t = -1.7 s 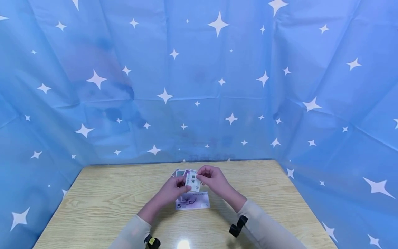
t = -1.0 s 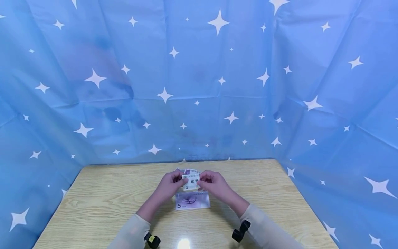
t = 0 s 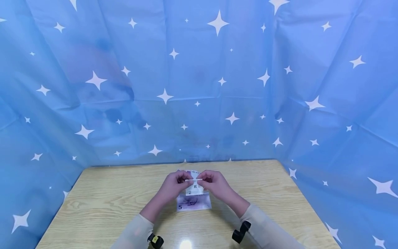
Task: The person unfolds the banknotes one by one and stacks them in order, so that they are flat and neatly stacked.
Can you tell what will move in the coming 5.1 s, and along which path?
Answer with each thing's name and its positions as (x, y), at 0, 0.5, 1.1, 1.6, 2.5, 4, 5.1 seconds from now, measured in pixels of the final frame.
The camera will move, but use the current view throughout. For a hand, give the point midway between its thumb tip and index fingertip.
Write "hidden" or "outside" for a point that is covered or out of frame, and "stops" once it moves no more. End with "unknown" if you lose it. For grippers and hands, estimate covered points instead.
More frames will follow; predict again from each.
pale blue 2-yuan banknote: (195, 187) (194, 188) (193, 189) (195, 190) (198, 191) (194, 198) (193, 201)
left hand: (197, 182) (198, 182) (196, 183) (197, 184) (195, 185) (191, 192) (191, 196)
right hand: (202, 182) (202, 182) (203, 185) (204, 187) (204, 186) (206, 191) (205, 195)

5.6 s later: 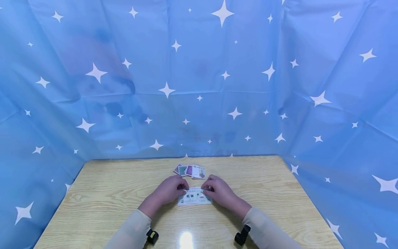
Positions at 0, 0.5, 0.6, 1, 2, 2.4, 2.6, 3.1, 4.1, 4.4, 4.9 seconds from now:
white and beige banknote: (198, 172) (198, 172) (198, 172) (198, 172) (199, 173) (199, 172) (199, 172) (200, 173) (198, 176) (198, 180) (197, 185)
left hand: (192, 192) (191, 191) (191, 191) (194, 179) (201, 172) (201, 172) (201, 172) (201, 170) (200, 170) (201, 174) (198, 180)
right hand: (207, 191) (207, 191) (207, 191) (210, 179) (206, 172) (206, 172) (206, 172) (210, 169) (208, 171) (208, 175) (207, 179)

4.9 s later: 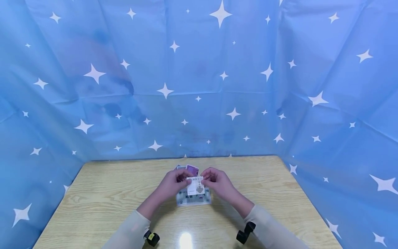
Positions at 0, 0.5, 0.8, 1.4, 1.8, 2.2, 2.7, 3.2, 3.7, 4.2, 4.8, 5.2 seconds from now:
white and beige banknote: (196, 185) (195, 187) (194, 187) (195, 189) (196, 189) (198, 189) (198, 188) (197, 189) (195, 189) (194, 193) stops
left hand: (197, 180) (198, 182) (197, 181) (198, 183) (198, 183) (197, 183) (193, 183) (192, 183) (191, 183) (190, 187) stops
right hand: (206, 180) (205, 181) (204, 181) (206, 184) (207, 184) (206, 183) (209, 181) (210, 182) (208, 182) (206, 186) (205, 188) (205, 190)

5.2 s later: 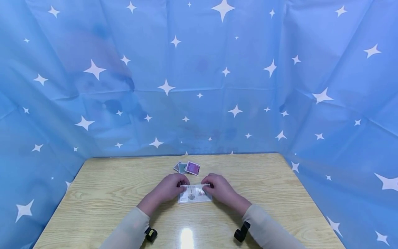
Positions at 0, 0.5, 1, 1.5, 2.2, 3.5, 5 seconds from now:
magenta banknote: (193, 168) (193, 168) (193, 168) (193, 168) (193, 168) (194, 168) (194, 177)
left hand: (192, 187) (192, 187) (191, 188) (191, 188) (192, 178) (196, 167) (197, 173)
right hand: (207, 187) (206, 188) (206, 187) (206, 188) (206, 180) (202, 168) (203, 174)

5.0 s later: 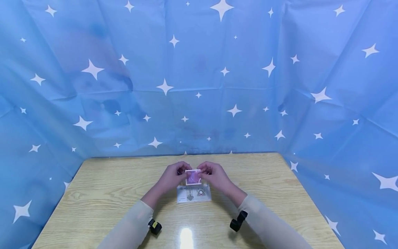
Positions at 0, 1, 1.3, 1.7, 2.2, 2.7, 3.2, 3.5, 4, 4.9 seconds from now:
magenta banknote: (193, 177) (193, 183) (193, 183) (193, 186) (194, 186) (197, 186) (197, 186) (197, 186) (195, 187) (194, 191)
left hand: (196, 173) (196, 179) (196, 179) (195, 181) (195, 182) (195, 181) (193, 182) (192, 182) (190, 183) (190, 186)
right hand: (202, 174) (203, 179) (202, 179) (202, 183) (203, 184) (202, 184) (206, 182) (206, 182) (208, 183) (206, 185)

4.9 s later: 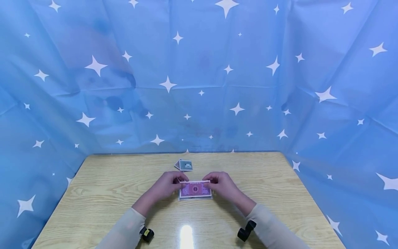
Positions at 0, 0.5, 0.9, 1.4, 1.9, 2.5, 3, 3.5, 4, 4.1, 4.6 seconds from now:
left hand: (192, 184) (192, 185) (193, 186) (192, 187) (192, 186) (189, 174) (189, 163) (188, 165) (188, 165) (189, 165) (188, 162)
right hand: (208, 184) (207, 185) (207, 186) (208, 187) (208, 186) (205, 177) (197, 165) (193, 165) (194, 165) (194, 164) (195, 162)

